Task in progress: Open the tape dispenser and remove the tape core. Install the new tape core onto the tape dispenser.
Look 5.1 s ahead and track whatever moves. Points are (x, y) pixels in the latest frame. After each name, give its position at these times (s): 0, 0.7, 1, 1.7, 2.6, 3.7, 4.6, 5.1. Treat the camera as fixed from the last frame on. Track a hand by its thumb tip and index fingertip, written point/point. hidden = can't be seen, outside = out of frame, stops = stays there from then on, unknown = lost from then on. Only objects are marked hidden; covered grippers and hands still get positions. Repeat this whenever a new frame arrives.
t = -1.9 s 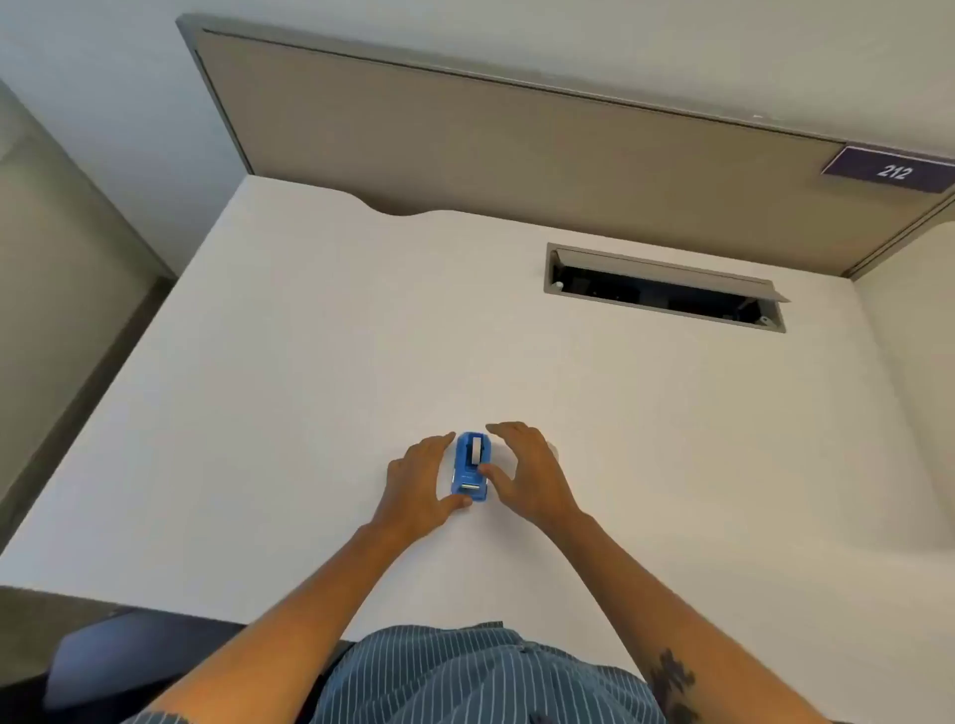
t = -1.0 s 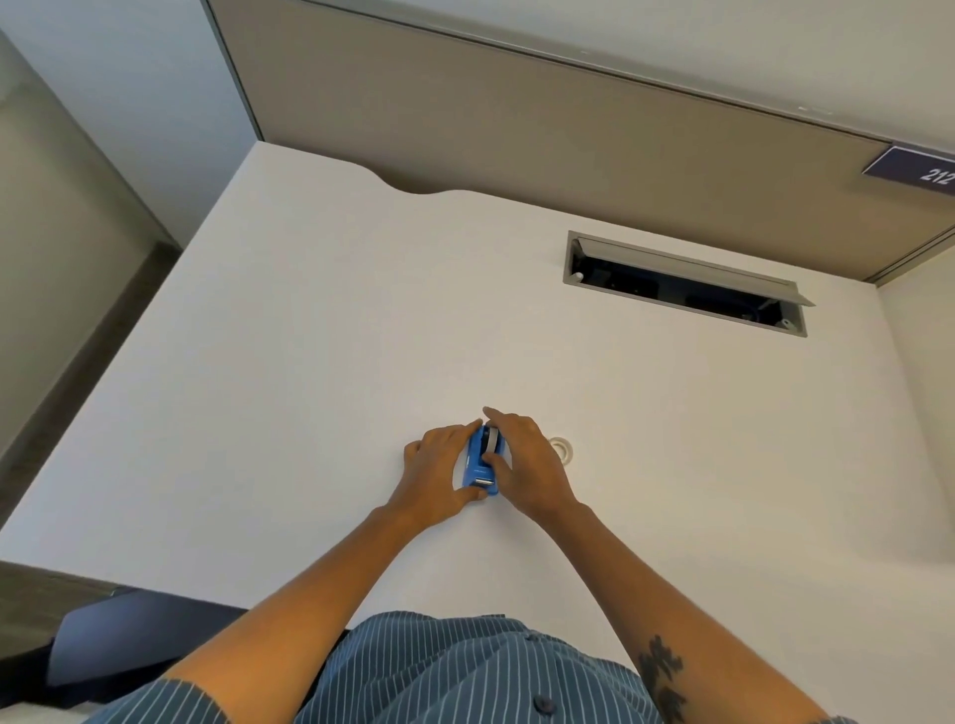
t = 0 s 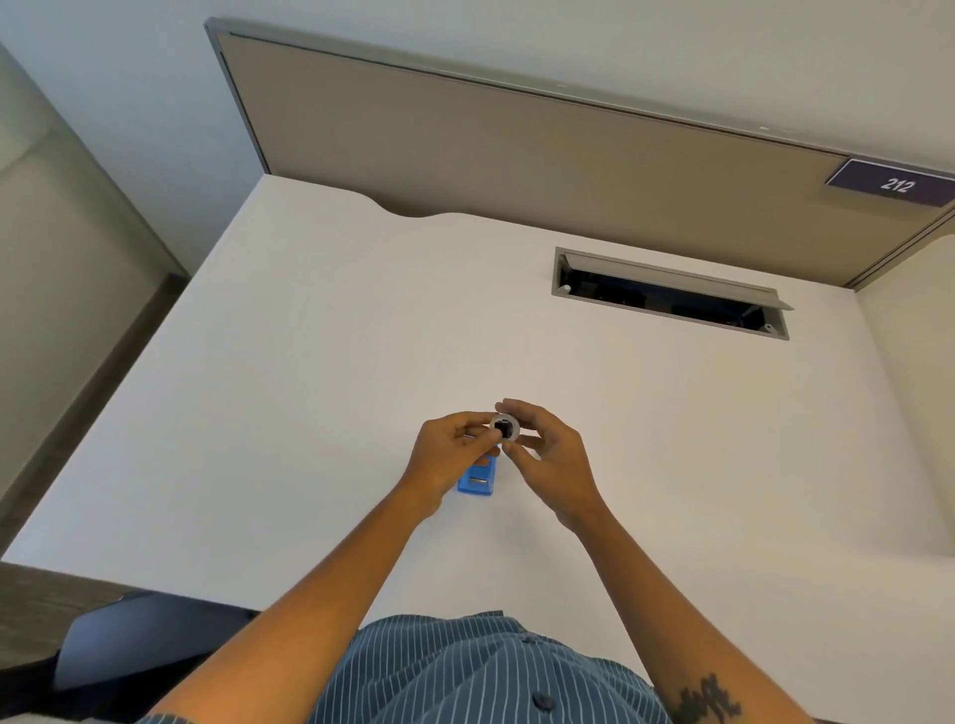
white empty tape core ring: (506, 427) (515, 436) (518, 438) (520, 442) (513, 439) (532, 398) stops
black plastic tape spindle: (504, 428) (515, 436) (520, 437) (521, 441) (541, 438) (574, 450) (593, 453) (601, 454)
left hand: (495, 429)/(493, 416) (510, 441)/(506, 427) (513, 441)/(510, 427) (513, 441)/(517, 432) (504, 436)/(507, 423) (525, 388)/(525, 387) (568, 483)/(562, 435) (562, 459)/(558, 429)
right hand: (509, 443)/(506, 403) (523, 444)/(521, 426) (527, 446)/(526, 427) (526, 445)/(528, 433) (522, 445)/(540, 427) (561, 452)/(574, 440) (583, 460)/(593, 446) (597, 462)/(602, 445)

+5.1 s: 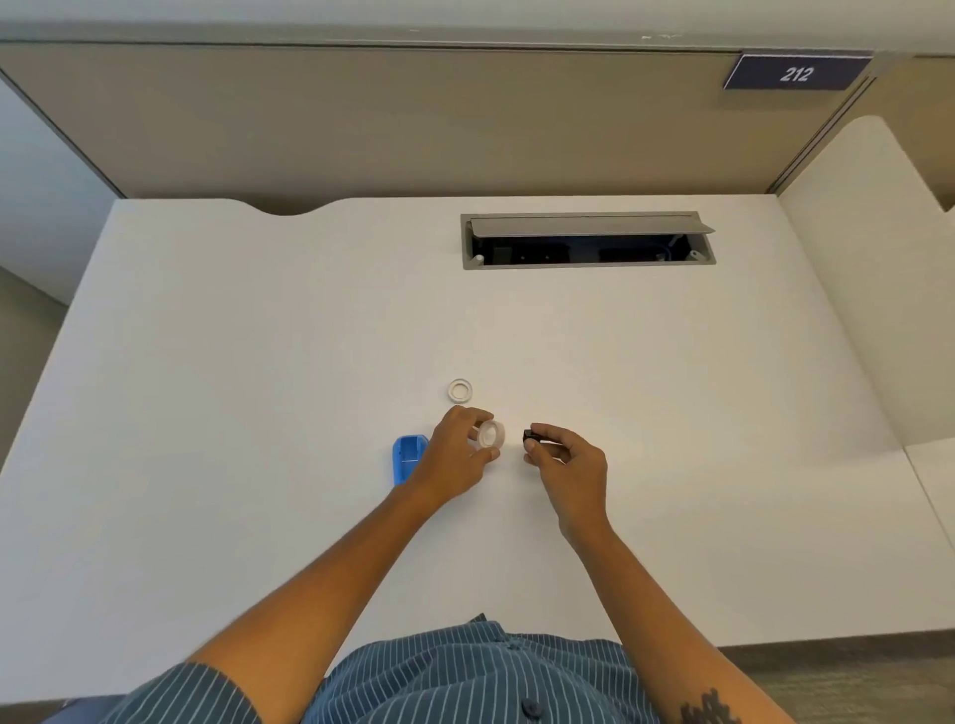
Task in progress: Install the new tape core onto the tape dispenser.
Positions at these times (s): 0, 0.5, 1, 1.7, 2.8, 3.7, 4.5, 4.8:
black plastic tape spindle: (533, 437) (506, 437) (483, 435) (476, 446) (471, 456) (458, 454) (403, 460) (398, 454)
clear tape roll: (489, 434) (475, 439) (465, 451) (466, 463) (476, 468) (462, 464) (403, 463) (396, 459)
left hand: (496, 450)/(488, 418) (479, 441)/(471, 415) (463, 436)/(471, 418) (467, 456)/(469, 427) (478, 471)/(467, 432) (468, 470)/(454, 427) (412, 476)/(394, 438) (405, 469)/(390, 432)
right hand: (531, 447)/(532, 429) (512, 447)/(507, 427) (493, 442)/(490, 423) (483, 458)/(476, 438) (481, 463)/(478, 446) (481, 453)/(476, 440) (412, 455)/(420, 457) (407, 445)/(413, 453)

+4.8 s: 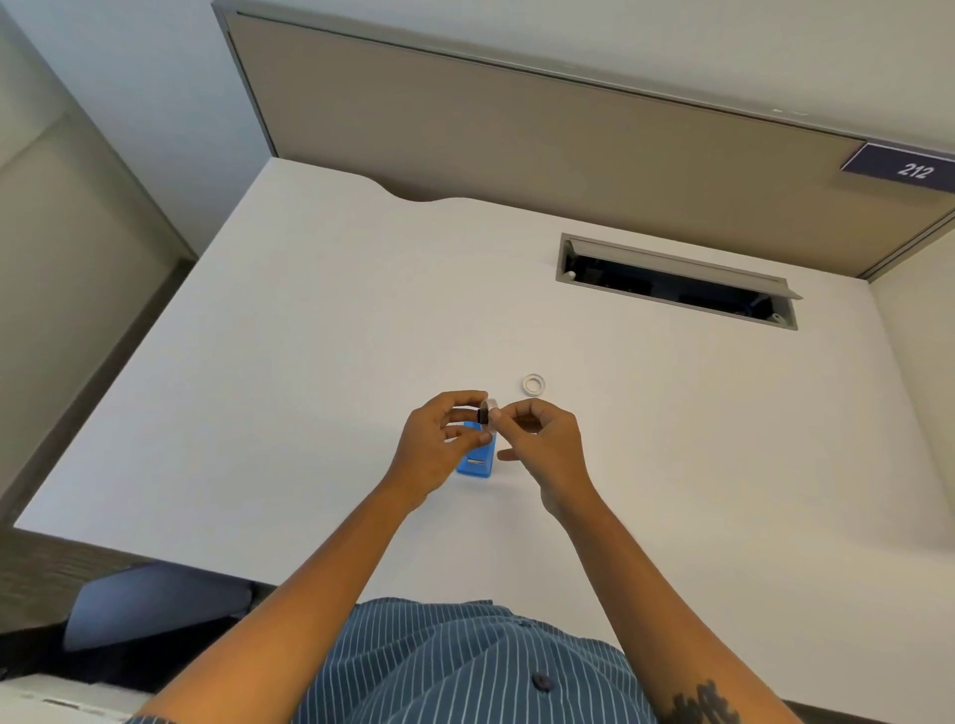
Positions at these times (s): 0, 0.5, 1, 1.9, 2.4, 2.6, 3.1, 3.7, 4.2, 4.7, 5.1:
left hand: (488, 430)/(482, 394) (484, 434)/(479, 398) (462, 436)/(460, 410) (463, 440)/(461, 419) (471, 441)/(467, 412) (482, 445)/(482, 409) (484, 440)/(485, 407) (482, 438)/(484, 407) (486, 442)/(484, 409) (476, 440)/(479, 410) (478, 429)/(479, 409)
right hand: (497, 408)/(498, 418) (484, 412)/(496, 428) (480, 418)/(489, 436) (483, 424)/(492, 435) (480, 428)/(490, 433) (478, 433)/(490, 434) (493, 422)/(488, 427) (497, 427)/(493, 427) (490, 425)/(489, 428) (484, 436)/(489, 431) (484, 435)/(488, 431)

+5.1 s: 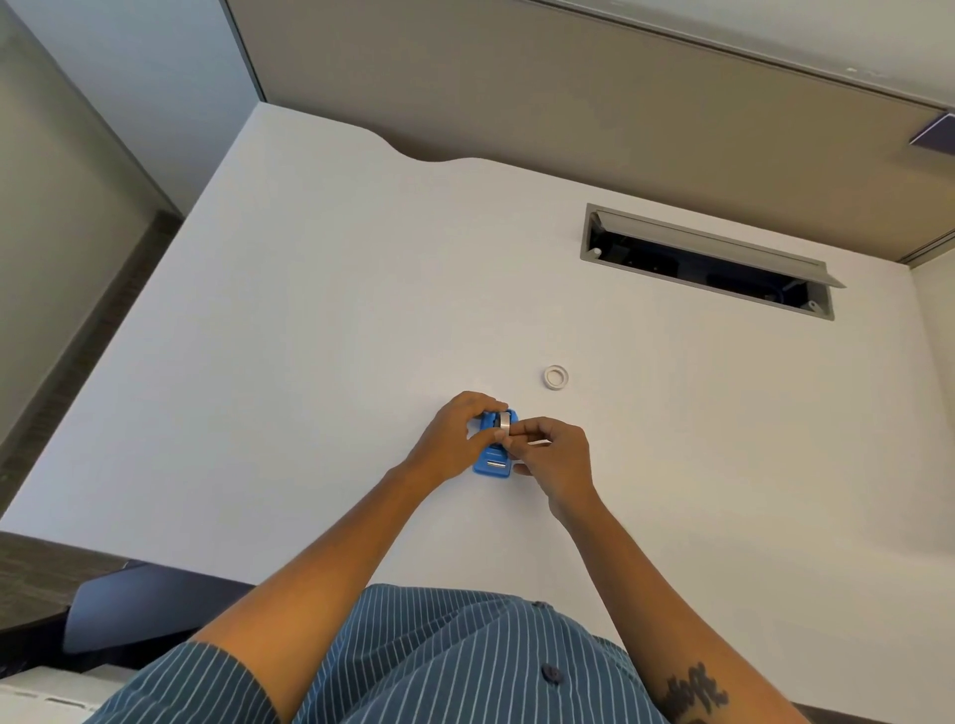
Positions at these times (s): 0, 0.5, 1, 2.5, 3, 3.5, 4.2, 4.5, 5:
left hand: (498, 429)/(499, 406) (500, 436)/(498, 405) (501, 440)/(499, 407) (503, 437)/(500, 412) (504, 436)/(497, 412) (498, 436)/(497, 411) (502, 433)/(498, 416) (499, 434)/(496, 415) (495, 471)/(494, 403)
right hand: (505, 436)/(509, 431) (511, 433)/(510, 431) (511, 432)/(512, 429) (507, 442)/(502, 446) (503, 440)/(501, 442) (492, 452)/(501, 456) (500, 434)/(504, 446) (502, 439)/(506, 443) (498, 444)/(500, 447)

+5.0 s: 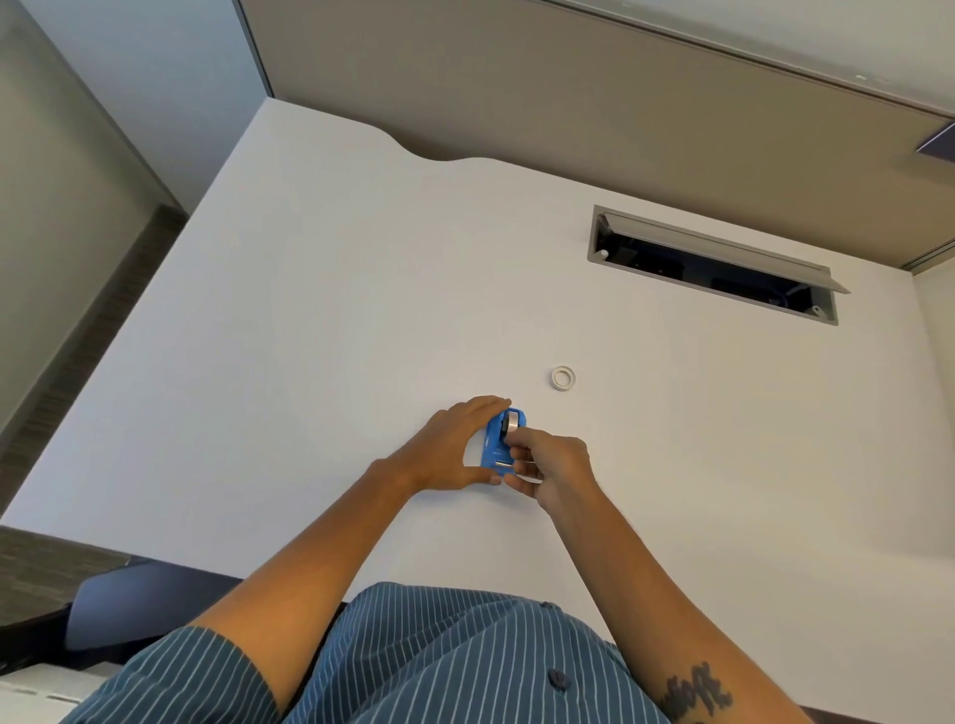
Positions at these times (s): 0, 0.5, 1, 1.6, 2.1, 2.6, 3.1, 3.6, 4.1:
right hand: (507, 444)/(509, 447) (506, 452)/(510, 456) (506, 469)/(507, 472) (500, 480)/(505, 485) (498, 489)/(503, 494) (496, 478)/(503, 487) (498, 476)/(503, 490) (505, 479)/(502, 488) (503, 479)/(510, 490)

